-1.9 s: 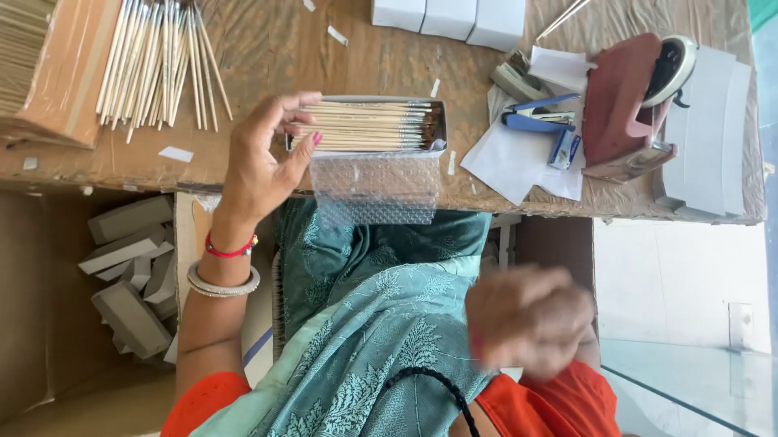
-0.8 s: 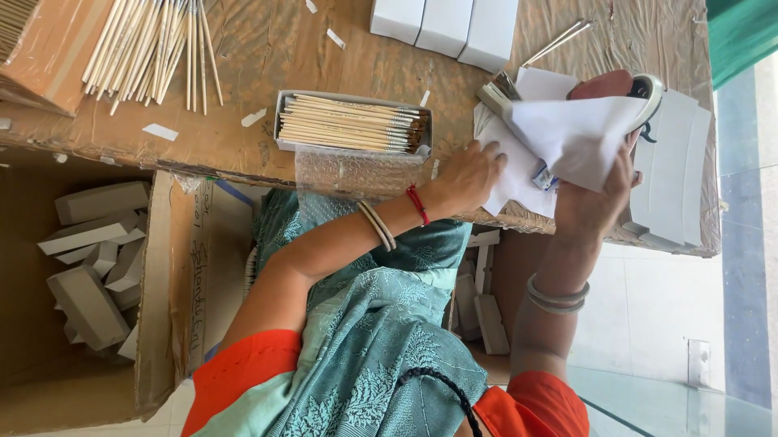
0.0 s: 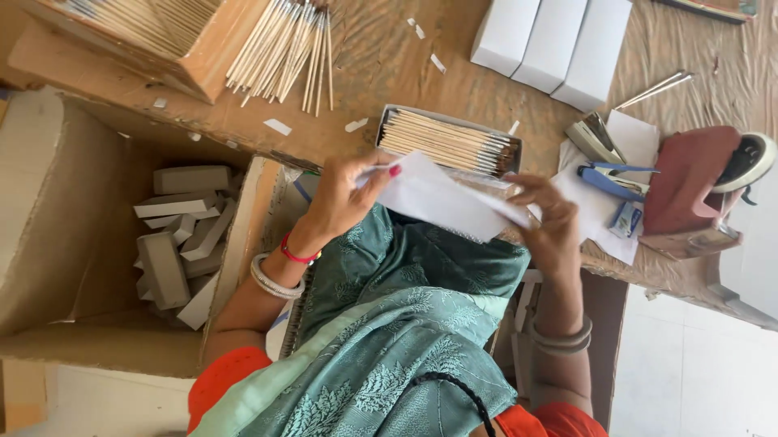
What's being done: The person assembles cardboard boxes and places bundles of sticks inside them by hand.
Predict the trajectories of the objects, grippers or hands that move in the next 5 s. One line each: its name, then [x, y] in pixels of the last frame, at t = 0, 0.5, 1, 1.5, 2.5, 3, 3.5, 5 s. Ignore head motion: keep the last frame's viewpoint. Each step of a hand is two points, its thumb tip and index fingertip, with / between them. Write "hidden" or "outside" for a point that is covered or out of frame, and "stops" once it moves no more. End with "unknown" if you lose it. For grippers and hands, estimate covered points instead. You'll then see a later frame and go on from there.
white box tray filled with paintbrushes: [449, 142] [449, 142] [449, 142] [449, 142] [449, 142] [449, 142] [458, 140] [431, 150]
bubble wrap sheet: [474, 186] [474, 186] [474, 186] [474, 186] [438, 140] [432, 138] [452, 138] [446, 148]
white paper sheet: [447, 197] [453, 131] [446, 124] [449, 135] hidden hidden hidden hidden
left hand: [393, 178]/[405, 172] [407, 97]/[399, 70] [469, 165]/[457, 116] [377, 170]/[408, 109] [412, 92]/[415, 71] [427, 104]/[397, 120] [439, 161]/[462, 127] [369, 172]/[397, 122]
right hand: [500, 208]/[504, 201] [509, 130]/[517, 149] [452, 168]/[459, 130] [514, 200]/[482, 137] [495, 131]/[500, 121] [497, 134]/[500, 140] [441, 182]/[476, 128] [479, 259]/[473, 256]

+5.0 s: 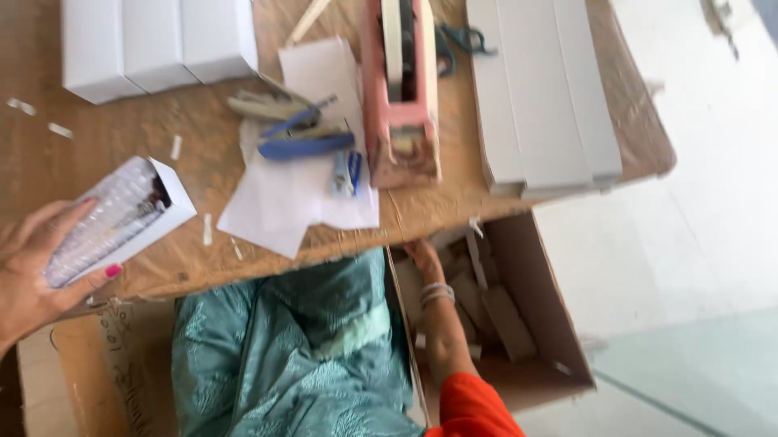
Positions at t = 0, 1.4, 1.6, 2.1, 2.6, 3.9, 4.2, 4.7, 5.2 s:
white box tray filled with paintbrushes: [119, 225] [150, 195] [207, 153] [147, 194] [75, 242] hidden hidden [119, 213] [118, 220]
bubble wrap sheet: [109, 222] [129, 198] hidden hidden hidden hidden hidden hidden hidden
white box lid: hidden [350, 374] [54, 274] [68, 185] [59, 212] [161, 198] [152, 163] [91, 196] [92, 200]
left hand: [110, 271]/[88, 204] [127, 245]/[116, 164] [124, 233]/[106, 180] [68, 280]/[60, 231] [53, 253]/outside [138, 243]/[157, 157] [111, 220]/[106, 153] [68, 232]/[67, 215] [70, 229]/[61, 221]
right hand: [417, 227]/[412, 226] outside/[409, 410] [37, 238]/[64, 240] [48, 186]/[57, 114] [154, 249]/[125, 163] [169, 268]/[151, 175] [108, 189]/[90, 142] [115, 239]/[81, 178] [500, 51]/[496, 62]

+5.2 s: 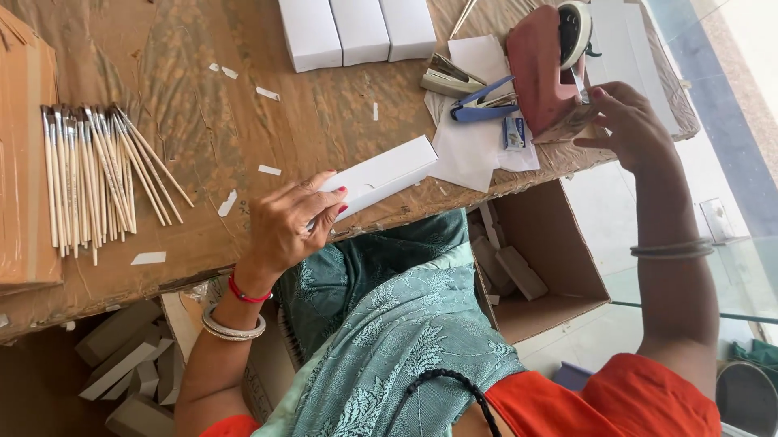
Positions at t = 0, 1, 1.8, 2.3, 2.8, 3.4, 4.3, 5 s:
white box tray filled with paintbrushes: [368, 194] [360, 195] [352, 197] [341, 207] [352, 198] [352, 227] [338, 227] [371, 205]
white box lid: [367, 178] [351, 182] [344, 183] [332, 185] [347, 175] [346, 204] [336, 204] [366, 190]
left hand: [345, 201]/[341, 195] [326, 203]/[315, 188] [296, 227]/[251, 153] [357, 179]/[354, 160] [363, 172]/[360, 153] [361, 208]/[366, 193] [348, 247]/[347, 210] [344, 218]/[351, 183]
right hand: [601, 85]/[590, 90] [410, 185]/[374, 214] [439, 182]/[432, 146] [535, 108]/[530, 100] unknown

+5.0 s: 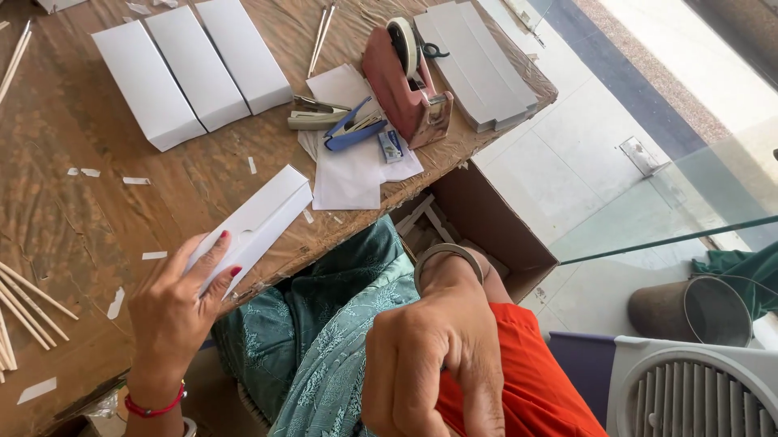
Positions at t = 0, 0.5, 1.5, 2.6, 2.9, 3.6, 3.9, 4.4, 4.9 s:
white box tray filled with paintbrushes: [259, 245] [271, 238] [264, 239] [256, 241] [242, 239] [187, 260] [197, 249] [186, 260] hidden
white box lid: [248, 233] [264, 228] [255, 230] [244, 233] [230, 231] [168, 241] [175, 231] [166, 242] [184, 272]
left hand: [236, 267]/[228, 232] [234, 255]/[229, 247] [234, 256]/[222, 245] [225, 268]/[221, 239] [217, 278]/[232, 267] [181, 241]/[176, 237] [187, 237]/[167, 232] [171, 249]/[140, 228] [206, 289]/[182, 295]
right hand: outside [426, 104]/[490, 68] [464, 106]/[462, 113] [281, 220]/[250, 266] [317, 218]/[310, 224] [444, 76]/[444, 68] [451, 57]/[447, 68] [456, 92]/[458, 98] [308, 245]/[265, 278]

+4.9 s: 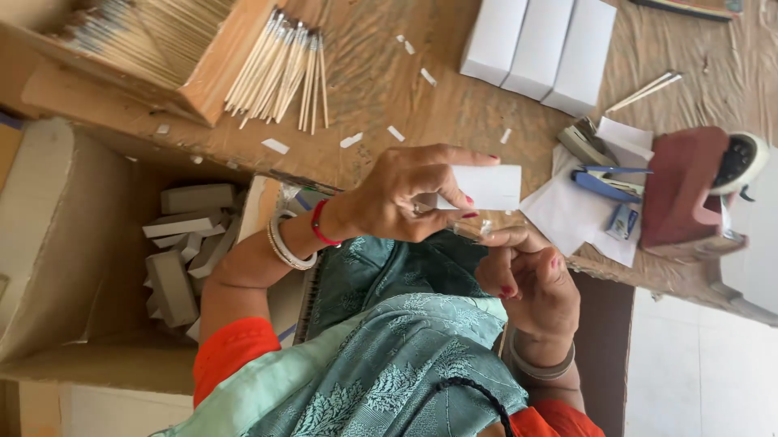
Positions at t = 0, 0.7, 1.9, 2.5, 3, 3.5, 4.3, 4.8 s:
white box lid: [472, 188] [469, 189] [444, 21] hidden hidden hidden hidden hidden
empty white box tray: hidden hidden hidden hidden [227, 234] [234, 182] [361, 162] [492, 141]
bubble wrap sheet: hidden hidden hidden hidden [282, 238] [282, 238] [307, 216] [305, 239]
left hand: [464, 210]/[458, 202] [433, 254]/[435, 232] [444, 40]/[441, 10] [245, 146]/[246, 151] [256, 241]/[246, 234] [216, 206]/[202, 203] [300, 224]/[298, 220] [292, 249]/[288, 246]
right hand: [562, 255]/[493, 241] [487, 206]/[414, 209] [539, 97]/[574, 70] [400, 226]/[396, 197] [484, 245]/[484, 232] [335, 262]/[328, 219] unknown

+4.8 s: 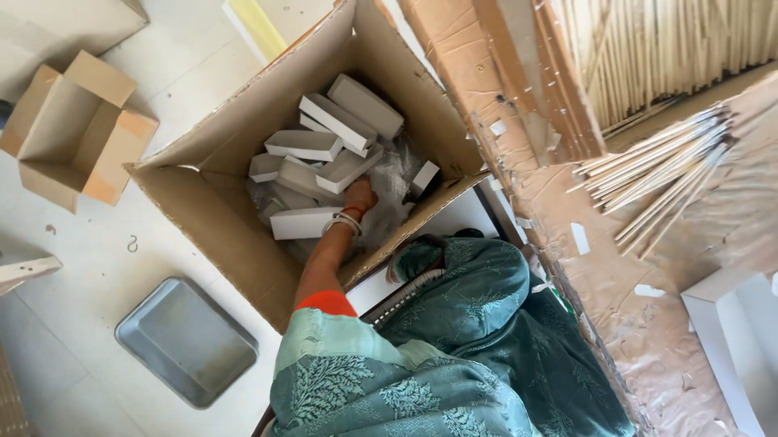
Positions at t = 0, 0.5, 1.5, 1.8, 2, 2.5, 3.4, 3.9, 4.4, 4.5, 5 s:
empty white box tray: [739, 352] [739, 352] [739, 352] [739, 352] [739, 352] [739, 352] [709, 239] [750, 279] outside stops
bubble wrap sheet: [387, 188] [397, 180] [389, 176] [494, 334] [577, 401] [709, 302] [709, 255] [748, 292] outside stops
left hand: [373, 191]/[370, 184] [391, 167]/[389, 159] [401, 146]/[404, 124] [549, 320]/[565, 311] [605, 340]/[606, 348] [680, 200]/[689, 200] [634, 209]/[629, 193] [639, 226]/[695, 223] [679, 338]/[694, 339] [681, 345]/[697, 345] [721, 359]/[730, 371]

